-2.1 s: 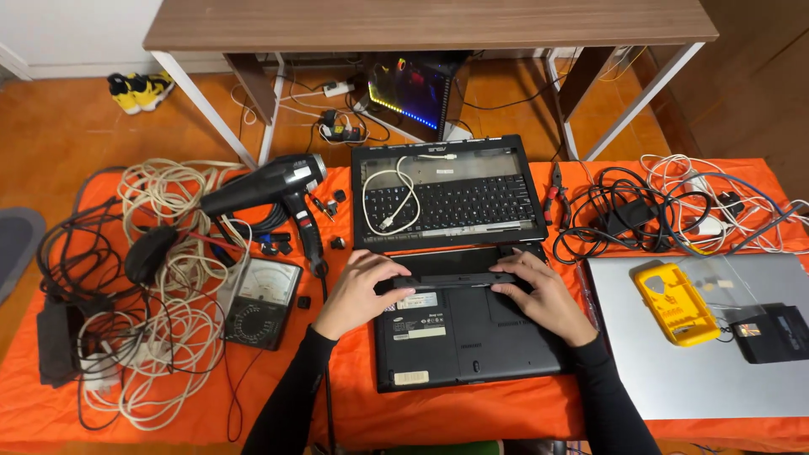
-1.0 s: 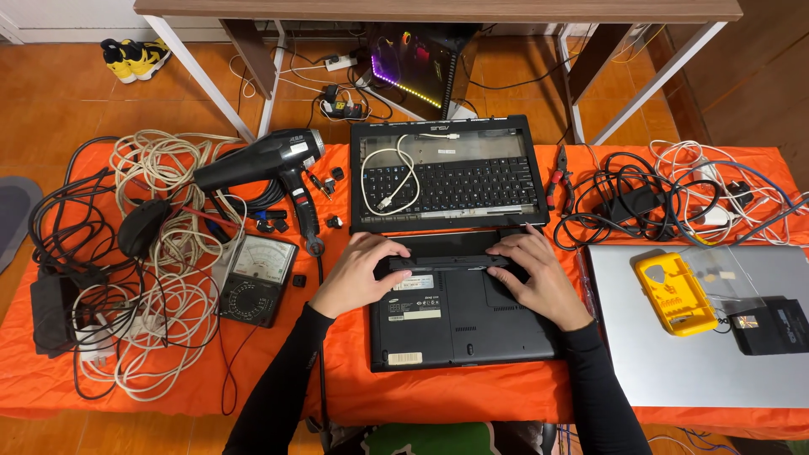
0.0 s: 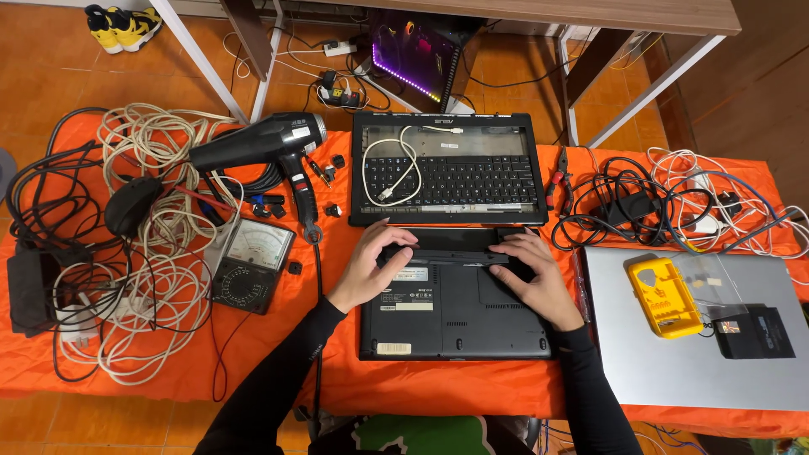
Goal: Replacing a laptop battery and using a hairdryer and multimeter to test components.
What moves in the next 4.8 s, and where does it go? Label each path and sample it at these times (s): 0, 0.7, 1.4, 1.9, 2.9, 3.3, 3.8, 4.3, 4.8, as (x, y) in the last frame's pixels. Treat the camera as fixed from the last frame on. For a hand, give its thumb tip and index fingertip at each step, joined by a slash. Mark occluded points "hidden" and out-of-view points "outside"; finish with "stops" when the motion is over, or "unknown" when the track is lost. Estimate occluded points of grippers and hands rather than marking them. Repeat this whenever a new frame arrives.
black laptop battery: (450, 257) (450, 257) (447, 254) (433, 254) (434, 262) (449, 249) stops
red multimeter probe: (205, 198) (205, 198) (205, 198) (205, 198) (162, 177) (177, 187) (419, 285) (450, 236) (455, 343)
black multimeter probe: hidden hidden hidden hidden hidden hidden (444, 280) (474, 244) (518, 237)
left hand: (408, 252)/(411, 243) (420, 269)/(421, 248) (413, 263)/(415, 242) (389, 252)/(389, 224) (138, 172)/(134, 167) (128, 183)/(137, 171) (395, 283)/(427, 256) (466, 276)/(459, 232) (471, 344)/(471, 333)
right hand: (491, 273)/(492, 249) (488, 274)/(493, 245) (486, 267)/(487, 242) (471, 269)/(478, 235) (474, 277)/(476, 243) (492, 264)/(492, 230) (426, 299)/(412, 277) (463, 247)/(461, 236) (483, 244)/(482, 226)

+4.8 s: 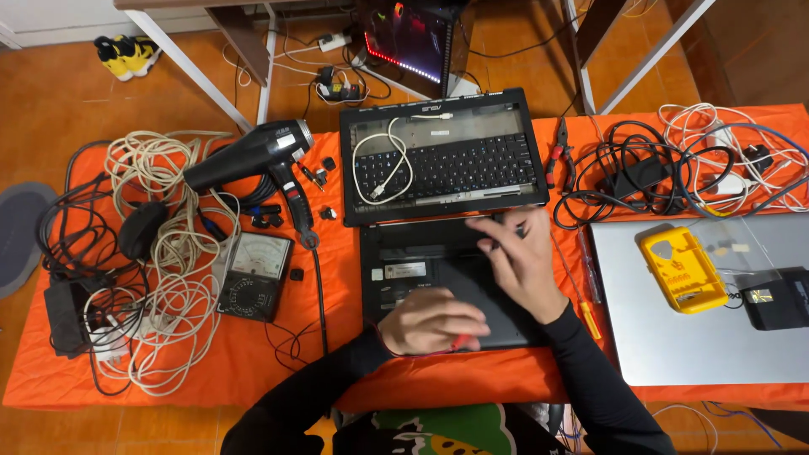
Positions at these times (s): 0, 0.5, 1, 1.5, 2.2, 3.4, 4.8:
red multimeter probe: (463, 341) (327, 240) (419, 239) (411, 255) (413, 256) (413, 237) (422, 236)
black multimeter probe: (516, 230) (508, 209) (476, 248) (421, 270) (421, 279) (487, 228) (490, 238)
left hand: (475, 344)/(473, 334) (324, 247)/(334, 241) (425, 240)/(424, 228) (406, 251)/(418, 239) (408, 248)/(420, 237) (420, 239)/(425, 229) (429, 242)/(429, 235)
right hand: (480, 240)/(475, 222) (520, 211)/(521, 198) (466, 254)/(470, 219) outside (504, 321)/(523, 321) (481, 225)/(469, 236) (472, 235)/(470, 239)

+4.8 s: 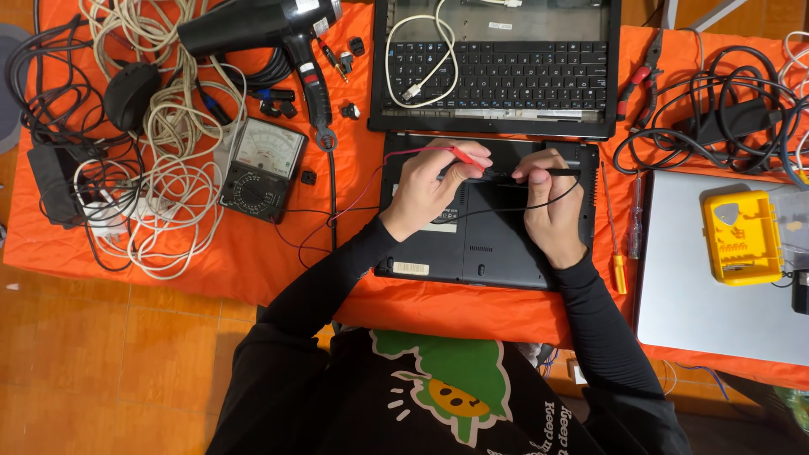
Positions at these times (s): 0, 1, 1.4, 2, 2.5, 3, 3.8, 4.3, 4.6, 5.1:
red multimeter probe: (465, 158) (475, 158) (476, 160) (477, 154) (495, 146) (508, 152) (500, 180) (499, 183) (500, 186) (494, 187)
black multimeter probe: (554, 173) (556, 171) (554, 174) (555, 172) (555, 162) (555, 167) (545, 188) (541, 189) (542, 193) (534, 189)
left hand: (479, 168)/(479, 160) (488, 168)/(484, 162) (487, 171)/(485, 162) (490, 167)/(490, 154) (505, 160)/(511, 140) (507, 167)/(514, 145) (503, 183)/(508, 168) stops
right hand: (533, 166)/(525, 171) (538, 168)/(529, 174) (534, 169)/(527, 174) (535, 169)/(528, 175) (535, 161)/(523, 165) (529, 159)/(522, 163) (518, 179)/(517, 171) stops

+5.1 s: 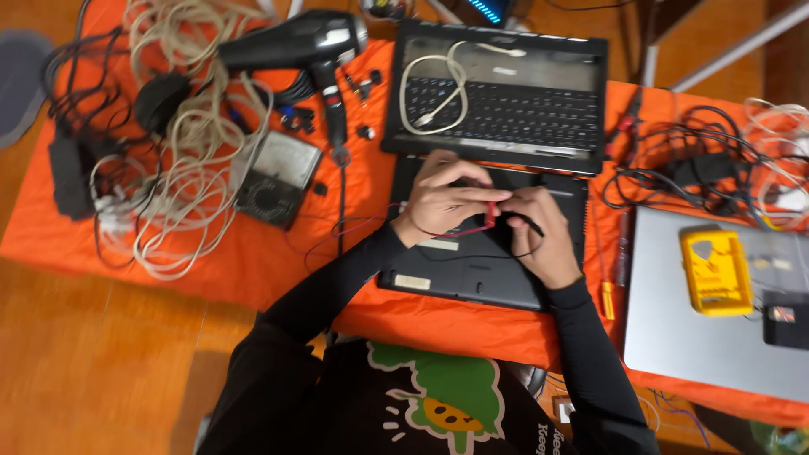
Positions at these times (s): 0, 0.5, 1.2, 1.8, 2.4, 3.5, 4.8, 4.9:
black laptop battery: (494, 210) (494, 210) (494, 210) (480, 147) (476, 151) (451, 145) (457, 145) (457, 156)
red multimeter probe: (490, 212) (500, 206) (349, 149) (174, 113) (231, 158) stops
black multimeter probe: (525, 221) (523, 220) (403, 169) (209, 124) (231, 142) stops
left hand: (495, 213)/(506, 196) (508, 219)/(510, 202) (382, 163)/(385, 154) (166, 103)/(176, 105) (340, 158)/(338, 134) (446, 153)/(461, 144) (470, 176)/(474, 145) (464, 172)/(484, 159)
right hand: (508, 211)/(508, 204) (504, 224)/(516, 209) (512, 205)/(513, 184) (526, 178)/(529, 155) (497, 180)/(520, 139) (506, 200)/(525, 157) (477, 231)/(483, 189) (473, 237)/(476, 195)

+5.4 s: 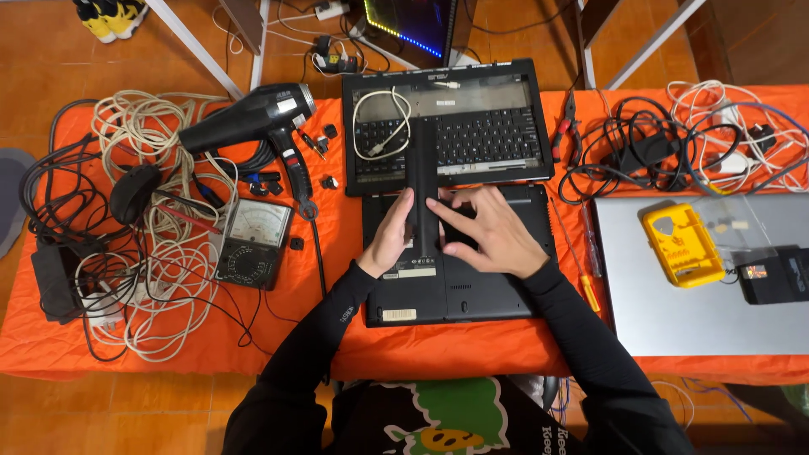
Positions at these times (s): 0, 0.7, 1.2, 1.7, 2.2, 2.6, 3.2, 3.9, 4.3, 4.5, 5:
black laptop battery: (425, 187) (433, 195) (428, 190) (418, 181) (421, 187) (423, 188) (426, 188) (438, 190) (444, 179) (479, 141) (532, 127)
left hand: (407, 191)/(441, 190) (421, 203)/(441, 180) (432, 211)/(412, 160) (432, 205)/(399, 157) (400, 183)/(417, 179) (399, 182)/(416, 182) (407, 187)/(406, 175) (418, 196)/(420, 176) (420, 195)/(423, 171) (416, 190)/(417, 162) (418, 192)/(420, 165)
right hand: (442, 250)/(431, 201) (453, 227)/(443, 197) (446, 241)/(453, 179) (453, 231)/(446, 188) (462, 212)/(459, 188) (461, 213)/(458, 188) (456, 214)/(469, 165) (462, 212)/(474, 169) (464, 203)/(483, 162) (490, 177)/(520, 141) (528, 157)/(568, 136)

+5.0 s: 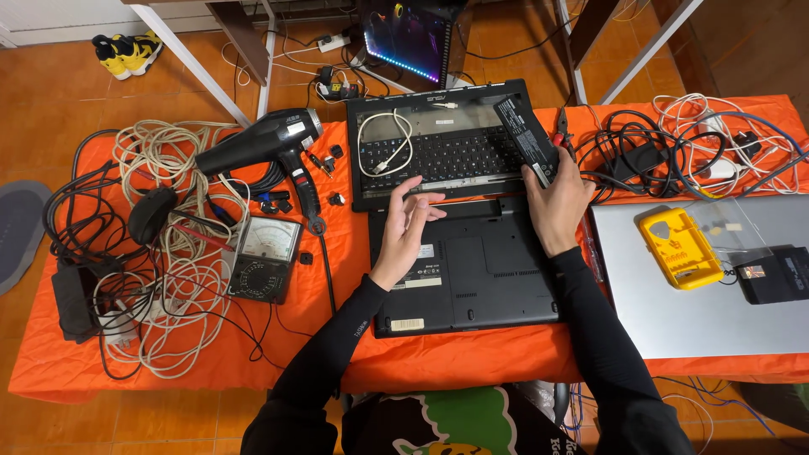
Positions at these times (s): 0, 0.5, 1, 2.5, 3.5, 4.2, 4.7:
black laptop battery: (527, 140) (547, 132) (535, 143) (527, 138) (522, 129) stops
left hand: (422, 203)/(423, 178) (422, 202)/(422, 177) (422, 200)/(423, 176) (399, 188)/(398, 197) (405, 188)/(402, 193) (339, 167)/(365, 155) (357, 168)/(365, 154)
right hand: (525, 168)/(562, 148) (536, 158)/(573, 150) (530, 166)/(568, 150) (530, 167)/(560, 148) (537, 167)/(545, 147) stops

